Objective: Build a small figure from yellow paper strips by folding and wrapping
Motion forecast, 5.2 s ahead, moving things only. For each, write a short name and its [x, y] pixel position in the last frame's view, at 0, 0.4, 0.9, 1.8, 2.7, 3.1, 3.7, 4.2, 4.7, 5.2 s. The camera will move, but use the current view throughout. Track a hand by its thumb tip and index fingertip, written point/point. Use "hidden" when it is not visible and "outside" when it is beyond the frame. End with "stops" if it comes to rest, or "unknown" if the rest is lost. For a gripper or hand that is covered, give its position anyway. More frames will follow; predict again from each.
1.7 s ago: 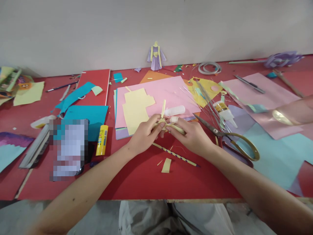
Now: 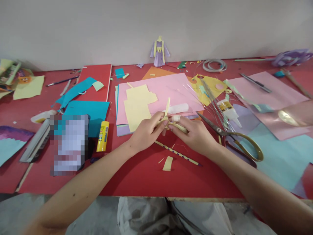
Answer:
yellow paper strip figure: [168, 120] [168, 120] [168, 120] [168, 120] [168, 120] [169, 121] [168, 119] [164, 114] [169, 119] [171, 121]
left hand: [169, 122]/[170, 122] [168, 122]/[171, 122] [168, 122]/[171, 121] [167, 125]/[170, 121] [166, 125]/[171, 121] [166, 125]/[171, 122] [166, 119]/[169, 114] [162, 113]/[164, 108] [167, 120]/[170, 112] [169, 123]/[172, 111]
right hand: [171, 127]/[169, 122] [171, 127]/[168, 122] [171, 127]/[169, 122] [172, 127]/[169, 122] [171, 127]/[168, 122] [171, 127]/[169, 124] [175, 122]/[174, 114] [192, 108]/[183, 104] [174, 118]/[178, 126] [173, 124]/[172, 126]

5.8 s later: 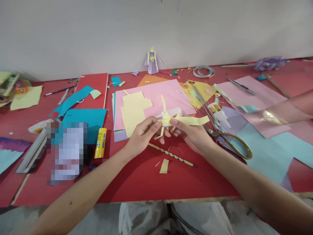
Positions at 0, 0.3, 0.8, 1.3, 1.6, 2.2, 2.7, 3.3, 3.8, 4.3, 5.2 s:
yellow paper strip figure: [167, 120] [167, 120] [167, 124] [166, 127] stops
left hand: [161, 122]/[161, 131] [162, 125]/[159, 128] [162, 127]/[161, 139] [163, 130]/[164, 141] [163, 130]/[165, 139] [164, 127]/[164, 136] [164, 127]/[166, 139] [164, 127]/[172, 138] [165, 129]/[171, 141] [165, 128]/[171, 141] [165, 129]/[169, 144]
right hand: [171, 120]/[175, 126] [172, 121]/[177, 125] [171, 123]/[174, 127] [169, 128]/[173, 130] [169, 127]/[172, 130] [168, 123]/[169, 127] [167, 125]/[170, 129] [166, 125]/[171, 132] [166, 125]/[169, 134] stops

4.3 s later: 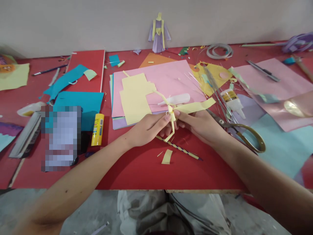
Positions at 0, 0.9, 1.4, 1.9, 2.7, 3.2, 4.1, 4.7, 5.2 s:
left hand: [172, 115]/[177, 130] [172, 116]/[174, 133] [172, 116]/[173, 134] [175, 123]/[172, 135] [175, 120]/[166, 138] [173, 120]/[167, 138] [174, 119]/[166, 134] [175, 119]/[167, 133] [176, 122]/[166, 136]
right hand: [173, 112]/[176, 123] [173, 111]/[174, 123] [172, 111]/[176, 124] [171, 114]/[174, 124] [176, 112]/[178, 119] [178, 112]/[183, 122] [178, 106]/[187, 127] [178, 104]/[187, 126] [175, 107]/[186, 127]

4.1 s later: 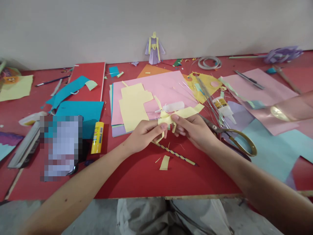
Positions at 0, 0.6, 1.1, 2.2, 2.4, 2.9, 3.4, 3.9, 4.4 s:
right hand: [172, 115]/[182, 133] [173, 113]/[182, 132] [170, 116]/[181, 133] [173, 115]/[184, 133] [170, 118]/[183, 134] [168, 122]/[179, 132] [167, 122]/[175, 132] [167, 122]/[172, 134] [167, 122]/[171, 134]

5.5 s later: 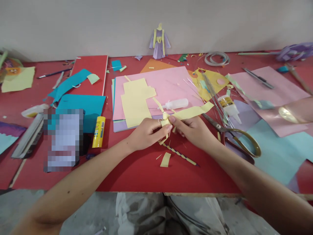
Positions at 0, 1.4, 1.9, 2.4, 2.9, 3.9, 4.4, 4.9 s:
right hand: [169, 118]/[180, 132] [168, 119]/[182, 133] [169, 119]/[182, 134] [168, 119]/[183, 134] [168, 119]/[183, 134] [168, 120]/[186, 134] [169, 121]/[183, 134] [172, 122]/[173, 133]

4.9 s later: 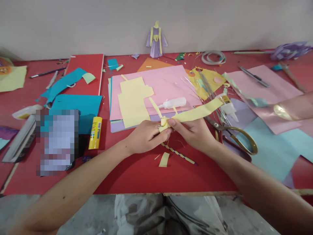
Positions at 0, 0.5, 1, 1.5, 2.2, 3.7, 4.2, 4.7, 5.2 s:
yellow paper strip figure: [166, 123] [166, 123] [166, 121] [168, 118] [170, 113] [172, 113] [171, 113] [169, 111] [165, 107]
left hand: [170, 131]/[162, 141] [170, 131]/[165, 143] [170, 128]/[162, 144] [168, 123]/[163, 141] [164, 117]/[165, 134] [162, 113]/[162, 115] [163, 114]/[162, 118] [160, 110]/[159, 115] [154, 107]/[153, 110]
right hand: [170, 122]/[171, 133] [170, 122]/[172, 133] [172, 123]/[171, 137] [174, 120]/[171, 134] [177, 113]/[176, 128] [173, 119]/[167, 124] [173, 119]/[173, 132] [176, 115]/[177, 124] [177, 115]/[182, 128]

